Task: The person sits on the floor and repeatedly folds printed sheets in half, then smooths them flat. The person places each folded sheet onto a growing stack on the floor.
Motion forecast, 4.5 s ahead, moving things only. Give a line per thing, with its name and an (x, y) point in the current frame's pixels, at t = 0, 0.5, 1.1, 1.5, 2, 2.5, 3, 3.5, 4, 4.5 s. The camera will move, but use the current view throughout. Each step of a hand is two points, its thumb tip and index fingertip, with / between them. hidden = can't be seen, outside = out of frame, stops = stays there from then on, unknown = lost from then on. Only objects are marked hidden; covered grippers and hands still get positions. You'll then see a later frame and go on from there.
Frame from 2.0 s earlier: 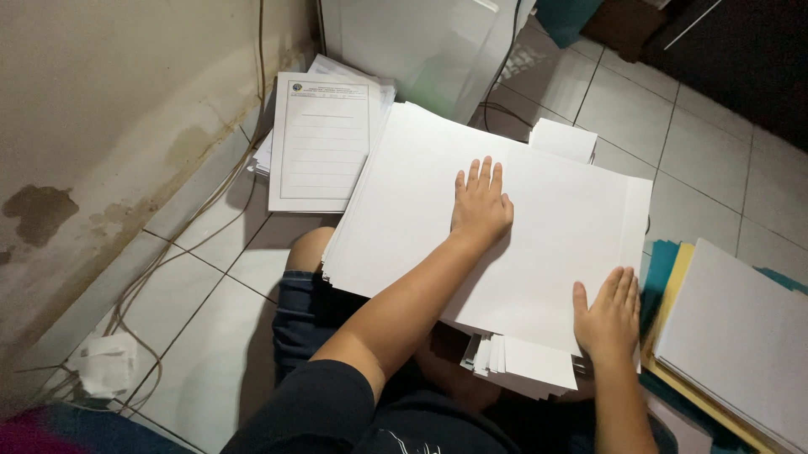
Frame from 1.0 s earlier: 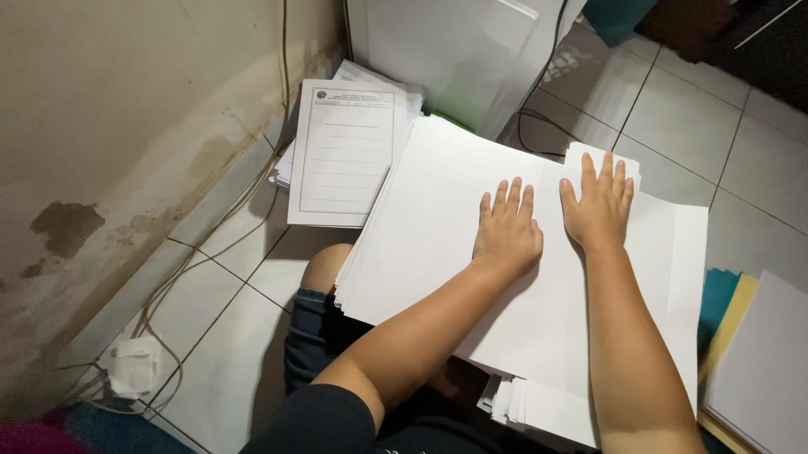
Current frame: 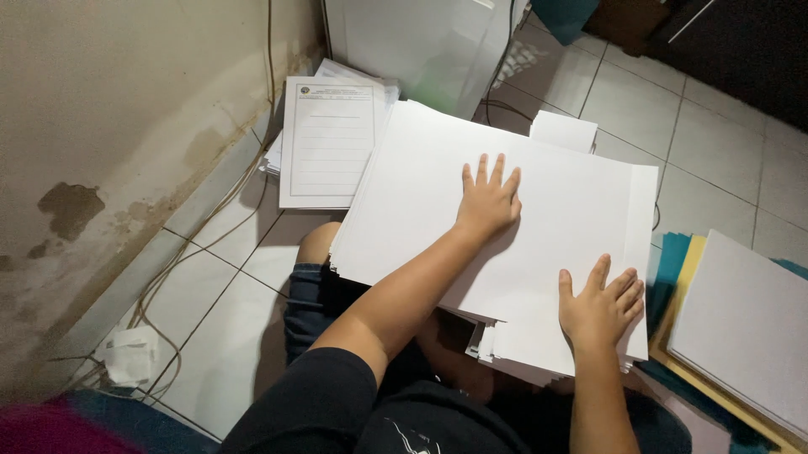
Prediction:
left hand: (513, 198)/(515, 171) (549, 177)/(550, 148) (494, 221)/(497, 193) (478, 221)/(480, 189) (476, 218)/(477, 187) (493, 225)/(487, 192) (515, 182)/(514, 154) (488, 231)/(489, 200) (467, 232)/(474, 199) (471, 232)/(471, 195)
right hand: (562, 272)/(607, 262) (550, 279)/(594, 263) (542, 288)/(579, 263) (514, 214)/(538, 188) (543, 171)/(575, 155) (575, 294)/(622, 277) (570, 302)/(618, 282) (571, 299)/(618, 279) (487, 187)/(500, 159) (600, 224)/(645, 216)

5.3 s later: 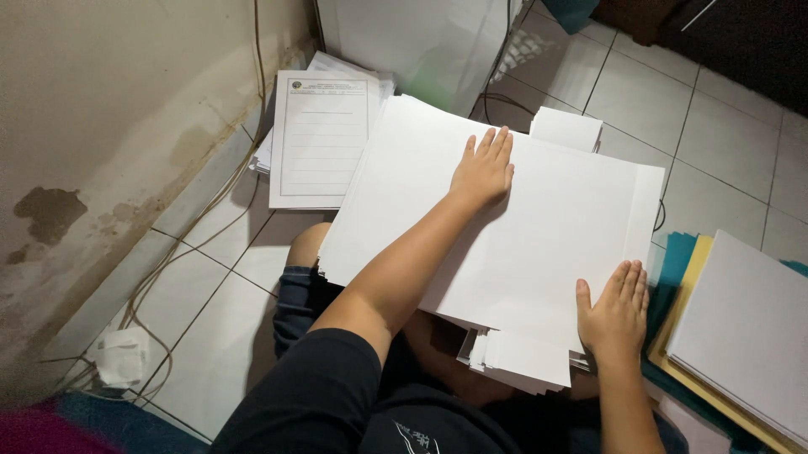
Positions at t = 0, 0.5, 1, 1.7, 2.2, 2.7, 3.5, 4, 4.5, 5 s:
white printed folder sheet with logo: (322, 140) (322, 140) (322, 140) (322, 140) (322, 140) (322, 151) (313, 152) (439, 143) (611, 275) (594, 273)
left hand: (509, 167)/(510, 140) (474, 203)/(482, 175) (459, 207)/(467, 177) (468, 207)/(468, 174) (380, 201)/(385, 189) (292, 221)/(276, 213) (275, 204)/(273, 200) (326, 289)/(334, 262) (511, 273)/(521, 250) (511, 277)/(516, 246)
right hand: (581, 282)/(627, 265) (550, 270)/(588, 246) (500, 149)/(527, 122) (505, 318)/(524, 280) (478, 282)/(506, 273) (342, 213)/(349, 190) (321, 212)/(320, 194) (492, 238)/(499, 195) (668, 356)/(696, 326) (652, 350)/(671, 325)

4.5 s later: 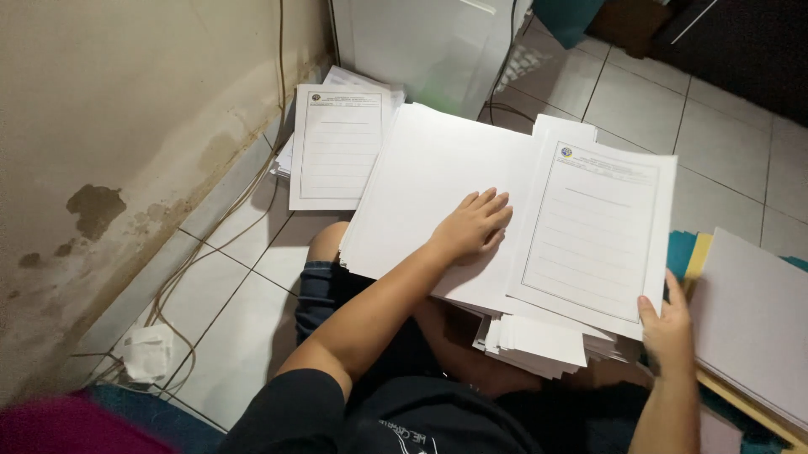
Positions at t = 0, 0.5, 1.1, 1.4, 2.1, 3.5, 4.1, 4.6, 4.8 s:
white printed folder sheet with logo: (593, 231) (579, 233) (574, 233) (580, 239) (574, 240) (585, 227) (517, 223) (500, 220) (500, 220)
left hand: (503, 230)/(512, 209) (503, 235)/(507, 209) (511, 250)/(515, 211) (514, 255)/(516, 212) (513, 261)/(517, 215) (500, 241)/(513, 217) (412, 149)/(401, 132) (526, 180)/(526, 157) (529, 180)/(527, 157)
right hand: (645, 297)/(670, 270) (633, 295)/(650, 274) (634, 294)/(650, 273) (639, 302)/(656, 281) (633, 304)/(648, 290) (579, 256)/(564, 242) (488, 262)/(499, 231) (510, 253)/(528, 231) (561, 258)/(591, 241)

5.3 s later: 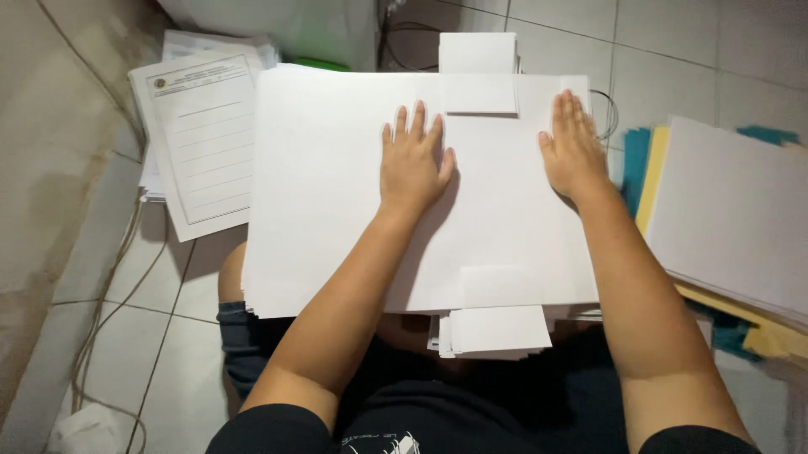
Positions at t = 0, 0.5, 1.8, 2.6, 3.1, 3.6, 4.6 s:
left hand: (447, 151)/(438, 118) (440, 157)/(430, 126) (434, 167)/(432, 141) (423, 186)/(431, 167) (447, 230)/(448, 195) (434, 156)/(419, 120) (242, 260)/(241, 243)
right hand: (539, 136)/(557, 103) (530, 184)/(548, 146) (453, 172)/(488, 142) (514, 152)/(540, 125) (523, 263)/(573, 231) (524, 283)/(574, 249) (322, 326)/(326, 268)

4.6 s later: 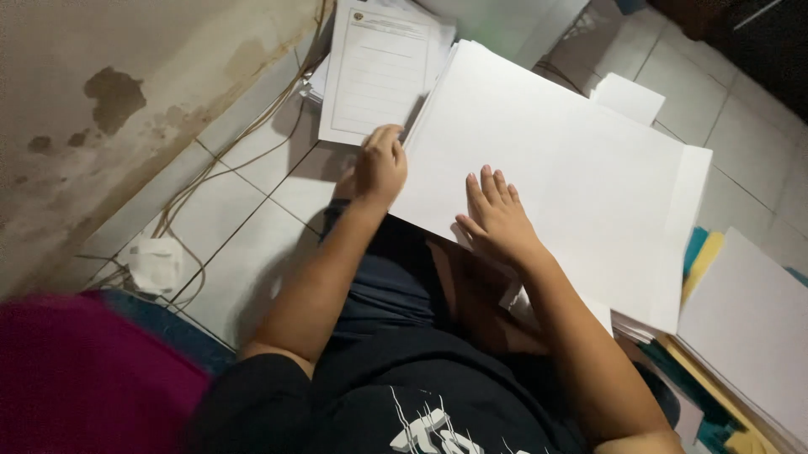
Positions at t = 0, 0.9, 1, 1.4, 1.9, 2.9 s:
white printed folder sheet with logo: (379, 74) (366, 91) (368, 89) (362, 83) (654, 196) (615, 231)
left hand: (396, 147)/(403, 134) (318, 141)/(304, 130) (323, 136)/(314, 136) (319, 133)/(317, 120) (557, 217)/(565, 199) (546, 262)/(558, 214)
right hand: (455, 216)/(470, 178) (368, 198)/(368, 146) (366, 195)/(368, 145) (408, 123)/(429, 88) (673, 291)/(716, 271) (671, 309)/(686, 291)

